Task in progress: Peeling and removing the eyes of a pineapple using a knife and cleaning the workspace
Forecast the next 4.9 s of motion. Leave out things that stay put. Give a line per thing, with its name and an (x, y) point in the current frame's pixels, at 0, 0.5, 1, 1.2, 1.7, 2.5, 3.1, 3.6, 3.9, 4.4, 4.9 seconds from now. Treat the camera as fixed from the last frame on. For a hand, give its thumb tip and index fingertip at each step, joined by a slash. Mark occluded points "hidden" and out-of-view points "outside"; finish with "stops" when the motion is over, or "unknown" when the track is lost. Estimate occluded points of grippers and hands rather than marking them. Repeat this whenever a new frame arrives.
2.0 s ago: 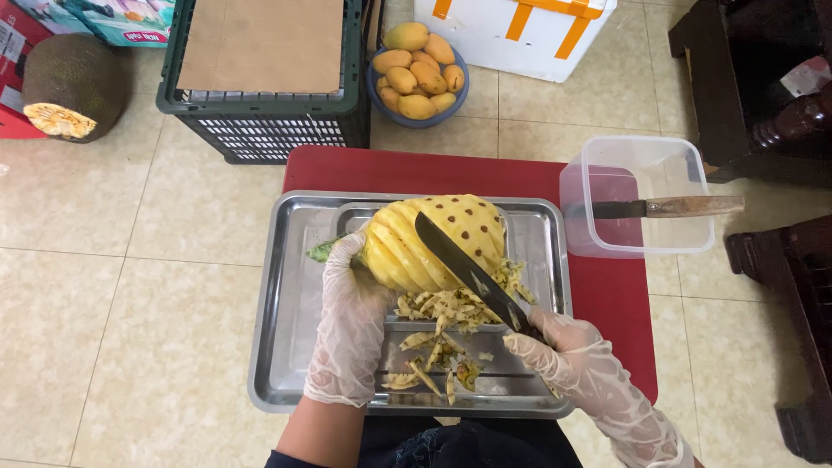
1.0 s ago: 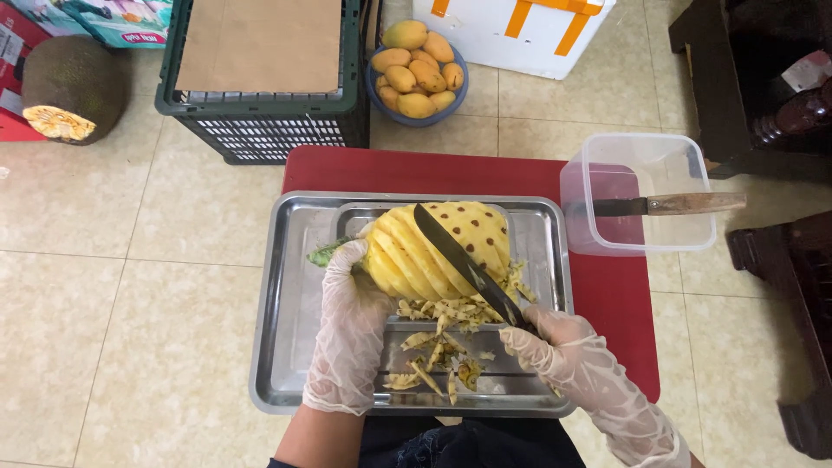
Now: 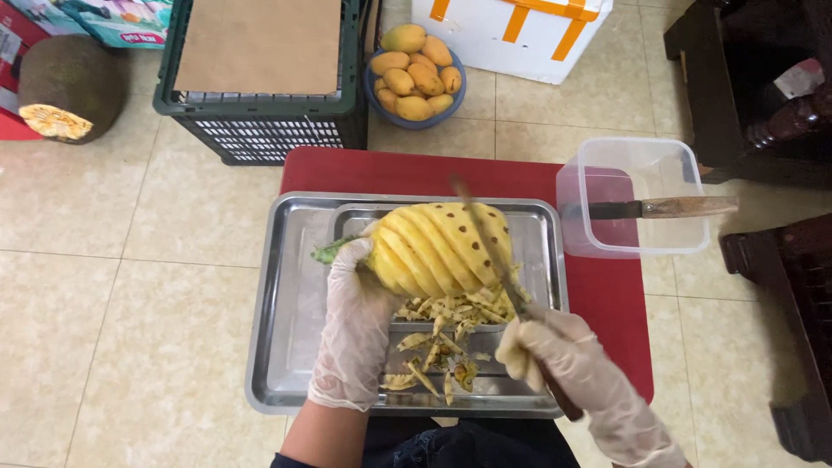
peeled pineapple: (437, 250) (432, 252) (436, 251) (433, 248) (444, 256) (435, 246) (439, 254) (447, 257) (443, 256) (449, 262) (438, 257)
broad knife with reddish-brown handle: (512, 294) (518, 303) (517, 303) (516, 300) (515, 296) (498, 316) (490, 314) (513, 312) (517, 324) (514, 319) (556, 305)
left hand: (372, 245)/(376, 224) (367, 242)/(375, 225) (371, 243)/(376, 226) (367, 240)/(374, 223) (379, 247)/(381, 225) (370, 251)/(365, 223) (376, 264)/(363, 230) (378, 260)/(378, 227) (371, 257)/(369, 228) (382, 265)/(379, 234) (370, 257)/(371, 233)
right hand: (508, 333)/(501, 355) (532, 318)/(512, 372) (528, 315)/(506, 369) (528, 313)/(508, 371) (525, 303)/(505, 364) (502, 340)/(497, 352) (485, 341)/(495, 336) (523, 339)/(495, 377) (532, 327)/(502, 395) (527, 322)/(498, 388) (561, 324)/(535, 368)

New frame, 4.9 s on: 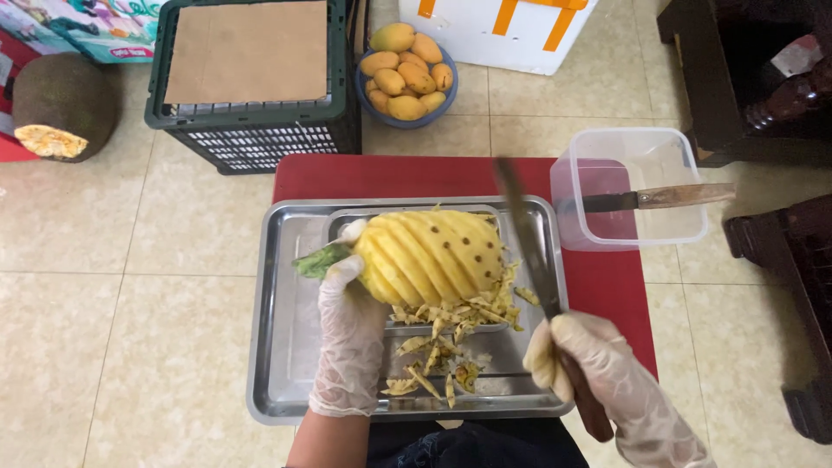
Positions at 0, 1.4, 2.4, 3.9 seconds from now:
peeled pineapple: (426, 257) (409, 247) (424, 247) (428, 262)
broad knife with reddish-brown handle: (549, 299) (506, 313) (519, 313) (517, 313)
left hand: (357, 261)/(358, 236) (337, 246)/(337, 226) (352, 259)/(340, 233) (358, 254)/(363, 231)
right hand: (554, 319)/(531, 364) (514, 344)/(509, 304) (525, 346)/(507, 376) (527, 320)/(510, 386)

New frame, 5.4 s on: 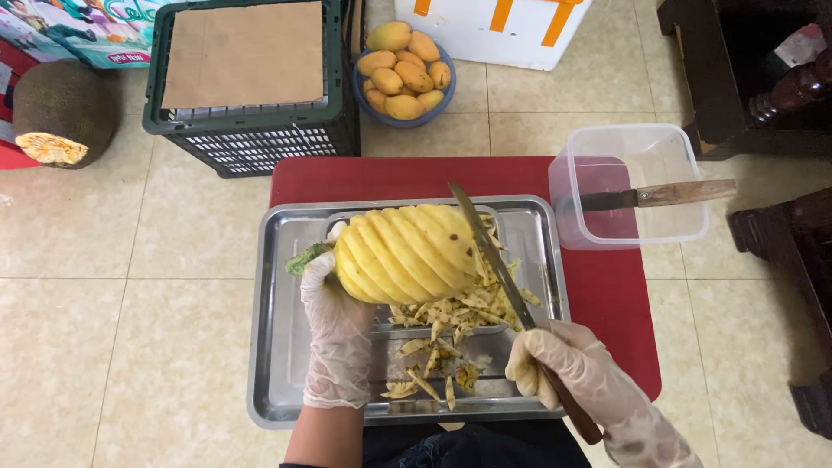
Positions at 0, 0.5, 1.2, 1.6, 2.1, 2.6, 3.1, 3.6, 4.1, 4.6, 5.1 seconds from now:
peeled pineapple: (403, 254) (398, 257) (412, 264) (412, 264) (413, 268) (414, 269) (422, 277) (370, 267) (352, 280) (343, 292) (336, 304)
broad knife with reddish-brown handle: (523, 313) (501, 317) (494, 305) (536, 311) (529, 322) (525, 319) (510, 286) (524, 276) (492, 291) stops
left hand: (333, 256)/(335, 237) (331, 256)/(333, 233) (338, 260)/(340, 230) (345, 253)/(346, 231) (347, 257)/(358, 232) (349, 257)/(358, 233) (356, 259)/(365, 238) (307, 265)/(297, 252) (289, 294)/(284, 277) (291, 303)/(276, 284) (296, 308)/(276, 288)
right hand: (526, 332)/(516, 378) (510, 349)/(497, 325) (490, 323)/(495, 333) (552, 323)/(521, 386) (546, 329)/(531, 402) (545, 326)/(529, 397) (528, 290)/(500, 358) (509, 296)/(530, 296) (493, 313)/(513, 276) (530, 309)/(543, 321) (555, 302)/(564, 312)

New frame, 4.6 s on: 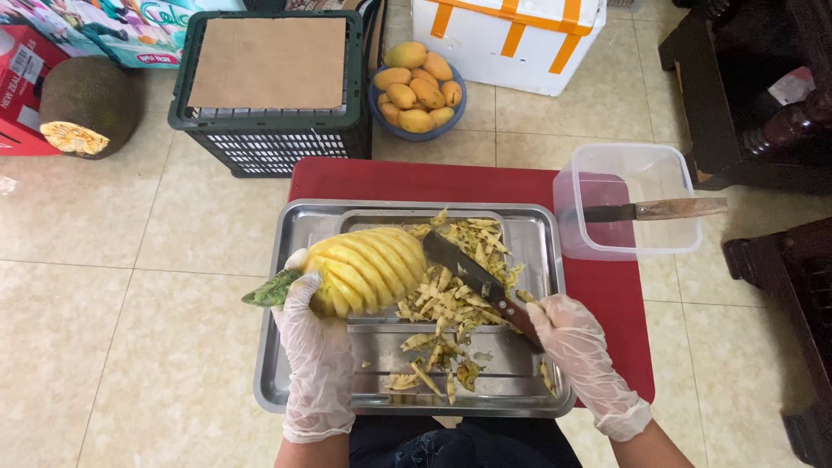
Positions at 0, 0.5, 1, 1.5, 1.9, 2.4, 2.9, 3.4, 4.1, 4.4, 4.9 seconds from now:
peeled pineapple: (361, 270) (355, 278) (333, 286) (325, 292) (314, 294) (317, 300) (397, 286) (369, 286) (313, 297) stops
broad knife with reddish-brown handle: (489, 289) (493, 292) (488, 290) (498, 286) (503, 294) (505, 291) (471, 298) (523, 274) (540, 259) stops
left hand: (315, 276)/(301, 259) (319, 279)/(301, 262) (299, 288)/(280, 271) (284, 298)/(267, 280) (277, 300)/(257, 285) (283, 307)/(264, 288) (376, 287)/(349, 269) (358, 276)/(320, 264) (295, 289)/(252, 283) (302, 295)/(261, 287) (300, 296)/(258, 289)
right hand: (531, 307)/(543, 320) (555, 300)/(563, 311) (514, 336)/(521, 295) (524, 336)/(522, 311) (513, 321)/(515, 307) (522, 308)/(509, 315) (487, 326)/(480, 317) (528, 312)/(538, 286) (545, 292)/(560, 275) (524, 313)/(519, 289) (531, 305)/(528, 294)

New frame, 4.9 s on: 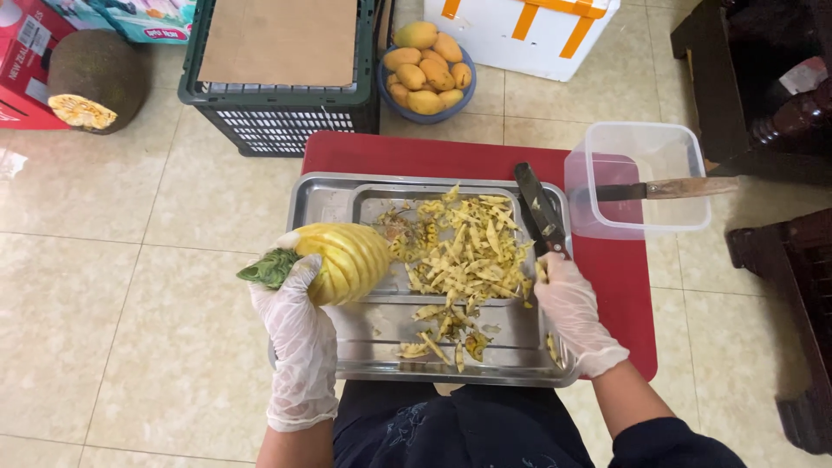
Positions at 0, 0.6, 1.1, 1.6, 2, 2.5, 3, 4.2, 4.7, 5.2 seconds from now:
peeled pineapple: (333, 263) (282, 276) (315, 307) stops
pile of pineapple scraps: (467, 251) (467, 251) (467, 251) (467, 251) (467, 251) (467, 251) (449, 253) (459, 252) (466, 249) (457, 242)
left hand: (323, 254)/(283, 246) (273, 265)/(228, 246) (318, 300)/(283, 278) (317, 294)/(272, 267) (315, 302)/(244, 261) (303, 326)/(237, 283) (423, 341)/(407, 324) (468, 289)/(465, 259) (444, 333)/(442, 306) (442, 274)/(443, 238)
right hand: (542, 277)/(539, 267) (500, 271)/(502, 258) (539, 288)/(541, 277) (547, 356)/(542, 340) (518, 287)/(528, 260) (519, 265)/(512, 227) (479, 280)/(480, 250) (442, 287)/(450, 269) (460, 329)/(454, 311) (460, 275)/(462, 234)

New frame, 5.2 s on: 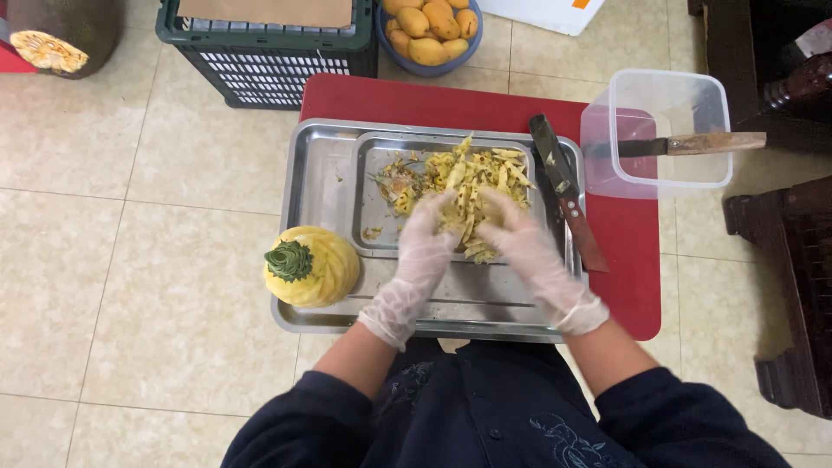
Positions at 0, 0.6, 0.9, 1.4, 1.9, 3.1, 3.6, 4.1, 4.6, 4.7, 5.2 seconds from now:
broad knife with reddish-brown handle: (567, 191) (567, 191) (567, 191) (567, 191) (567, 191) (567, 191) (567, 191) (567, 191) (567, 191) (567, 191) (541, 196)
pile of pineapple scraps: (468, 199) (470, 199) (470, 199) (475, 191) (473, 190) (466, 184) (464, 174) (462, 192) (466, 203) stops
left hand: (454, 231)/(457, 193) (415, 292)/(416, 283) (415, 282)/(417, 283) (422, 289)/(435, 252) (427, 300)/(429, 255) (414, 291)/(410, 288) (409, 284)/(408, 281) (421, 282)/(423, 276) (421, 281)/(423, 273) (424, 284)/(425, 276) (434, 291)/(435, 282)
right hand: (474, 232)/(476, 189) (532, 268)/(528, 269) (524, 260)/(518, 250) (406, 227)/(382, 216) (427, 216)/(412, 215) (386, 204)/(388, 204) (336, 181)/(331, 178) (420, 170)/(438, 131) (472, 177)/(491, 145) (499, 167)/(510, 137) (551, 189)/(540, 157)

